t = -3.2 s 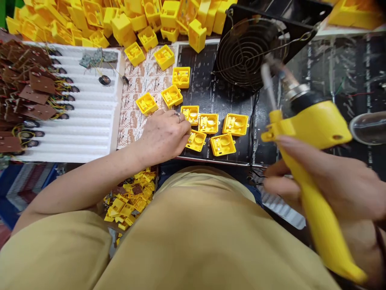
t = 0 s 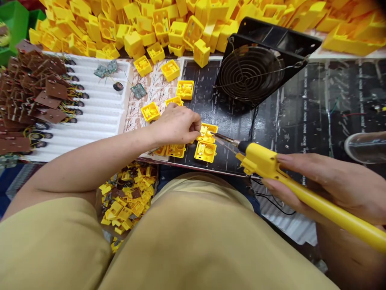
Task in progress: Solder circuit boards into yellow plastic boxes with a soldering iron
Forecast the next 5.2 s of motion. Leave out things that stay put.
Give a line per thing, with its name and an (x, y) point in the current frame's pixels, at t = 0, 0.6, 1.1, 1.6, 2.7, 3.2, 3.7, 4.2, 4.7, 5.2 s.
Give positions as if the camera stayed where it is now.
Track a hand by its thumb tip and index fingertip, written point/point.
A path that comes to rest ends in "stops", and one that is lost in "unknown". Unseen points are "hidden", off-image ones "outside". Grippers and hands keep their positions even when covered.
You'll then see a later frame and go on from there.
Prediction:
yellow soldering iron: (280, 176) (260, 172) (270, 172) (272, 165) hidden hidden hidden (278, 192) (270, 197) (263, 197)
small wired circuit board: (139, 91) (139, 91) (139, 91) (139, 91) (139, 91) (129, 70) hidden hidden hidden hidden
left hand: (194, 132)/(194, 134) (195, 131)/(194, 134) (196, 131)/(194, 134) (197, 126)/(196, 129) (199, 123)/(198, 122) (127, 53)/(131, 63) (195, 143)/(190, 147) (195, 147)/(192, 151) (197, 149)/(192, 153) (198, 151)/(191, 154)
right hand: (267, 177)/(271, 157) (243, 174)/(254, 172) (257, 178)/(269, 176) (252, 164)/(261, 157) unknown

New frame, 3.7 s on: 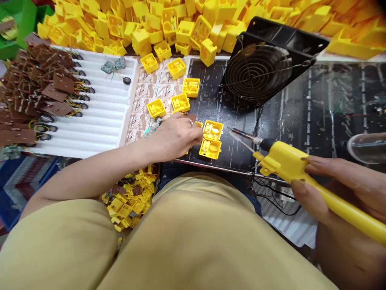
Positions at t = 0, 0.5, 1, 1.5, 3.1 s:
yellow soldering iron: hidden (285, 185) (276, 192) (270, 191) (290, 176)
left hand: (201, 139)/(196, 143) (200, 144)/(197, 148) (202, 145)/(197, 150) (203, 147)/(195, 151) (194, 131)/(190, 128)

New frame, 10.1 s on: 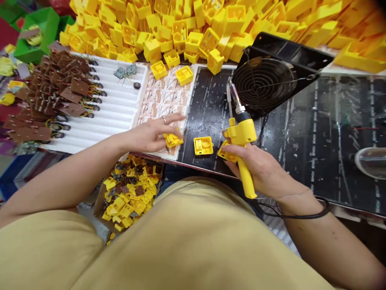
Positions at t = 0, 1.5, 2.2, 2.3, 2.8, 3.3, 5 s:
yellow soldering iron: (241, 147) (244, 147) (252, 146) (261, 147) (193, 133) (198, 132) (230, 164)
yellow plastic box: (173, 139) (199, 146) stops
yellow plastic box: (227, 151) (235, 154) (233, 154) (233, 151) (226, 151) stops
yellow plastic box: (184, 76) (162, 136) (181, 144) (181, 144) (182, 143) (188, 143) (189, 143)
small wired circuit board: hidden hidden hidden (124, 59) (145, 92) (154, 149) hidden
left hand: (167, 142)/(179, 142) (151, 138)/(169, 132) (136, 68)/(130, 70) (125, 56)/(124, 63) (146, 97)/(142, 95) (144, 143)/(154, 145) (179, 139)/(179, 141)
right hand: (228, 161)/(223, 151) (225, 157)/(224, 147) (228, 154)/(230, 143) (234, 154)/(237, 138) (181, 152)/(181, 143) (187, 149)/(184, 140) (214, 163)/(224, 166)

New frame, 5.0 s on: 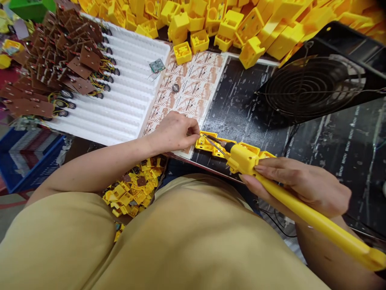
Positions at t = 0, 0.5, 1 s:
yellow soldering iron: (262, 176) (264, 175) (292, 170)
left hand: (196, 135)/(194, 137) (195, 136)/(196, 137) (185, 131)/(178, 123)
right hand: (240, 171)/(256, 177) (246, 178)/(254, 181) (269, 184)/(293, 145)

